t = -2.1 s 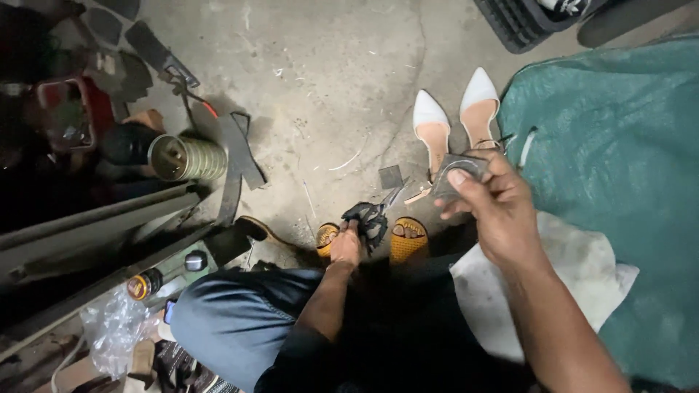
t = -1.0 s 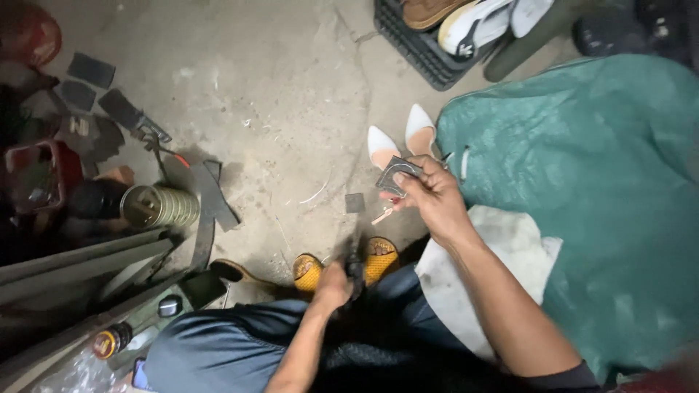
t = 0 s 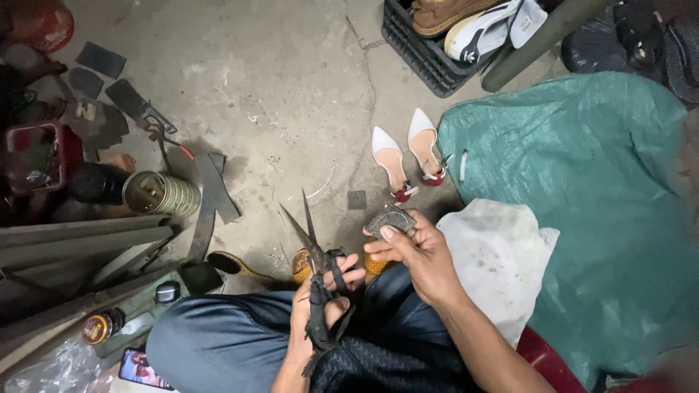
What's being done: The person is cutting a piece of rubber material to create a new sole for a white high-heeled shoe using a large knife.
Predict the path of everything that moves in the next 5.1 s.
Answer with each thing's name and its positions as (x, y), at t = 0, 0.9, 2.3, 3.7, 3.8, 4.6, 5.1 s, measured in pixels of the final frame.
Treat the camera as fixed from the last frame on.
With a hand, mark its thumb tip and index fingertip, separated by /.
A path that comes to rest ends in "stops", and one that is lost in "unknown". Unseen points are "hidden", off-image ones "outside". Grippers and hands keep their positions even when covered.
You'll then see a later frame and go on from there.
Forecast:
large scissors with black wrapped handles: (319, 264) (358, 259) (369, 256) (370, 265) stops
dark rubber piece with traced heel outline: (390, 223) (387, 225) (399, 222) (397, 238) (398, 239) (396, 240) (403, 235)
left hand: (349, 300)/(346, 260) (362, 307)/(348, 255) (359, 294)/(360, 264) (367, 304)/(365, 260) (367, 304)/(367, 264) (365, 304)/(363, 267) (364, 306)/(369, 277)
right hand: (384, 230)/(383, 223) (383, 232)/(381, 227) (388, 230)/(388, 236) (390, 246)/(398, 258) (391, 247)/(399, 257) (389, 251)/(393, 255) (392, 246)/(395, 246)

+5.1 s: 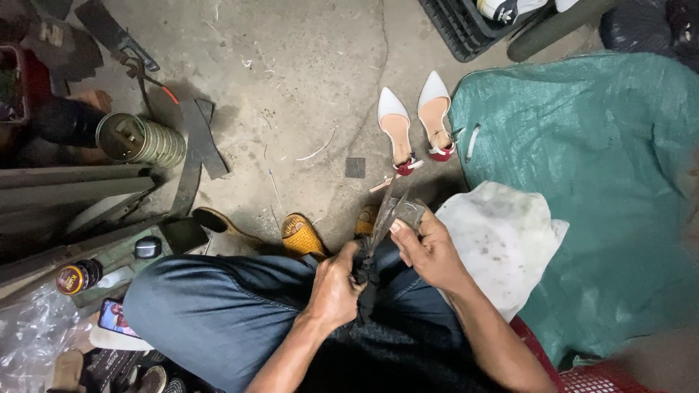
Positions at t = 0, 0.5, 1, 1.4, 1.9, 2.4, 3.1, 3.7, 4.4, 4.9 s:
large scissors with black wrapped handles: (371, 242) (371, 237) (368, 237) (367, 235) (367, 237) (386, 223) (390, 221) (407, 222) (404, 210) (389, 213)
dark rubber piece with traced heel outline: (407, 215) (406, 214) (405, 218) (403, 221) (401, 219) (415, 202) (419, 199) (437, 195) (436, 187) (421, 193)
smartphone with lit screen: (117, 318) (117, 318) (117, 318) (117, 318) (117, 318) (117, 318) (124, 320) (122, 317) (133, 328) (116, 314)
left hand: (357, 283)/(365, 253) (369, 282)/(366, 229) (359, 276)/(358, 236) (361, 275)/(360, 227) (358, 278)/(356, 243) (383, 265)/(375, 230) (96, 320)/(101, 314) (133, 325)/(105, 304) (103, 335)/(98, 338) (139, 293)/(150, 312)
right hand: (395, 226)/(397, 225) (398, 224)/(402, 227) (392, 229)/(398, 232) (393, 231)/(393, 235) (391, 230)/(391, 232) (388, 216)/(390, 204) (395, 207)/(386, 208) (414, 201)/(414, 199) (412, 195)/(415, 188) (398, 199)/(400, 196)

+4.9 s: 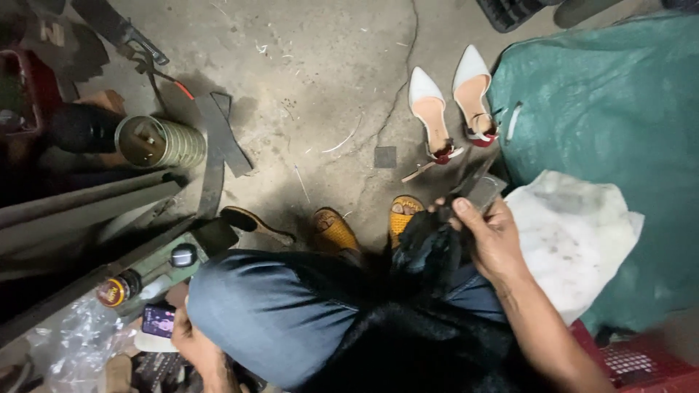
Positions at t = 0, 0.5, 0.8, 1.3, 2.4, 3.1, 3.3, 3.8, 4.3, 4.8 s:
large scissors with black wrapped handles: (446, 216) (451, 238) (475, 251) (458, 252) (452, 249) (451, 249) (446, 249) (437, 250) (433, 253) (436, 257)
dark rubber piece with traced heel outline: (482, 193) (497, 216) (512, 231) (501, 235) (503, 221) (500, 218) (490, 222) (483, 229) (487, 232) (487, 241)
left hand: (186, 303)/(199, 322) (384, 290)/(382, 269) (452, 289)/(453, 258) (476, 310)/(442, 238) (455, 292)/(442, 254) (445, 302)/(439, 249) (444, 302)/(434, 245) (431, 307)/(423, 242) (419, 297)/(420, 252) (425, 302)/(424, 252)
right hand: (457, 202)/(457, 196) (464, 229)/(461, 217) (478, 247)/(476, 234) (465, 252)/(464, 240) (499, 225)/(489, 225) (486, 225)/(482, 240) (481, 227)/(472, 260) (473, 236)/(475, 261) (474, 241)/(476, 254) (476, 251)/(480, 271)

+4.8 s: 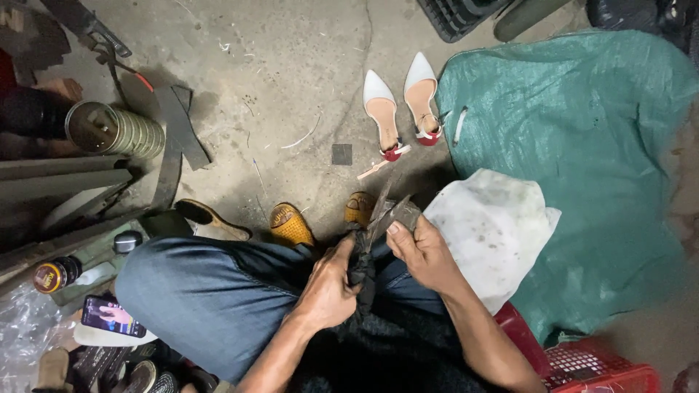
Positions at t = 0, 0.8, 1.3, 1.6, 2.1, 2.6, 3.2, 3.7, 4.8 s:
dark rubber piece with traced heel outline: (403, 215) (401, 220) (397, 216) (400, 213) (401, 215) (399, 210) (404, 213) (395, 216) (396, 228)
left hand: (356, 281)/(358, 233) (355, 281)/(362, 250) (354, 280)/(361, 245) (371, 276)/(362, 246) (369, 274)/(357, 251) (366, 276)/(360, 248) (366, 290)/(361, 246) (358, 287)/(359, 236) (364, 278)/(356, 257)
right hand: (393, 224)/(398, 245) (392, 230)/(399, 246) (388, 222)/(391, 237) (388, 216)/(382, 239) (391, 223)/(402, 232) (390, 216)/(399, 226) (399, 214)/(397, 238) (389, 220)/(385, 234) (389, 231)/(383, 243)

